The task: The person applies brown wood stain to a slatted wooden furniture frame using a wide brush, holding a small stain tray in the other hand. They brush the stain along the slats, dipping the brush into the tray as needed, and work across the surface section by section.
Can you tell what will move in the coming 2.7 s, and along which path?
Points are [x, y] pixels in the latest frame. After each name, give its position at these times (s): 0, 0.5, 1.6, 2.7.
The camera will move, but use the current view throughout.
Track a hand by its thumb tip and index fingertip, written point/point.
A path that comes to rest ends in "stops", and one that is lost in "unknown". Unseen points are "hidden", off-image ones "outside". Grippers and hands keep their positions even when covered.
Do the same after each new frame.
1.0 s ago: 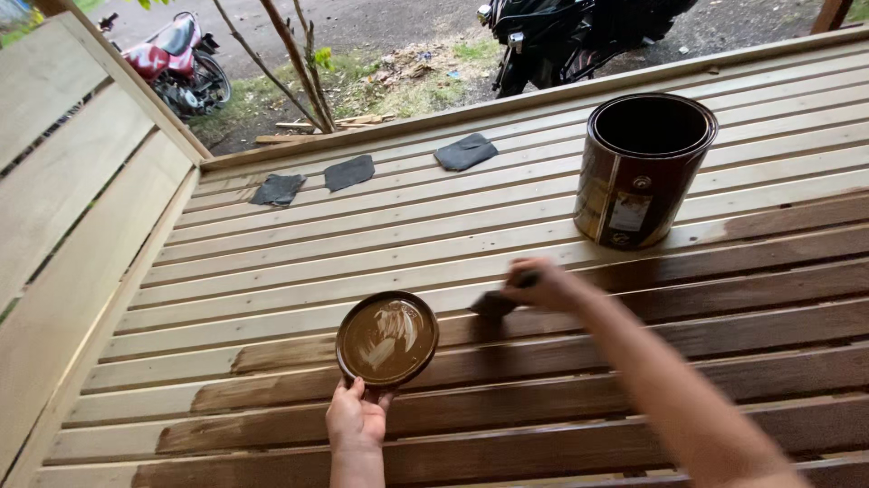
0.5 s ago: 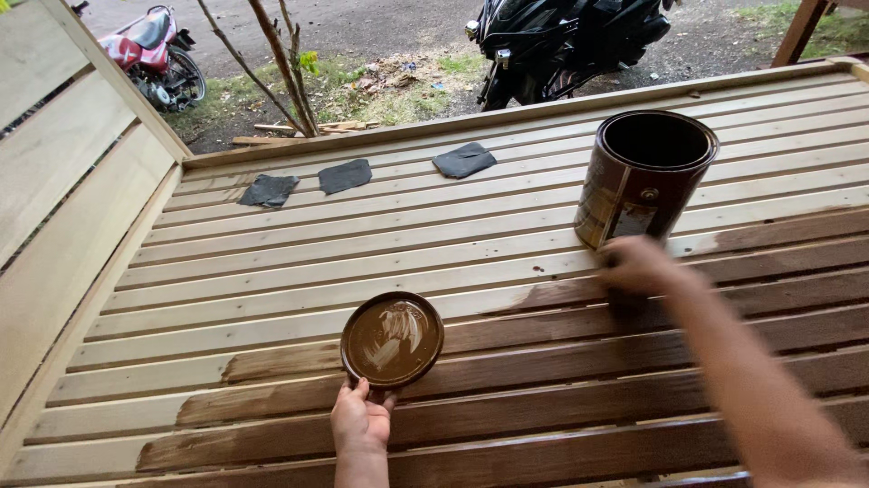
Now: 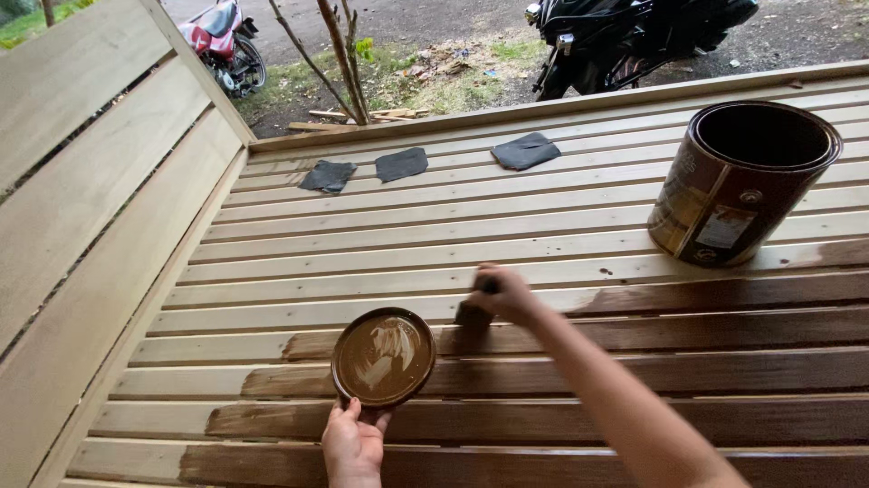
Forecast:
round brown stain tray (can lid): [383, 358] [420, 345] [354, 349] [382, 345]
wide dark paintbrush: [477, 308] [678, 301] [509, 323] [547, 317]
left hand: [351, 401]/[342, 397] [391, 387]/[383, 374] [314, 384]/[310, 378] [345, 381]/[340, 368]
right hand: [470, 298]/[475, 299] [698, 283]/[696, 286] [528, 279]/[534, 297] [571, 269]/[570, 287]

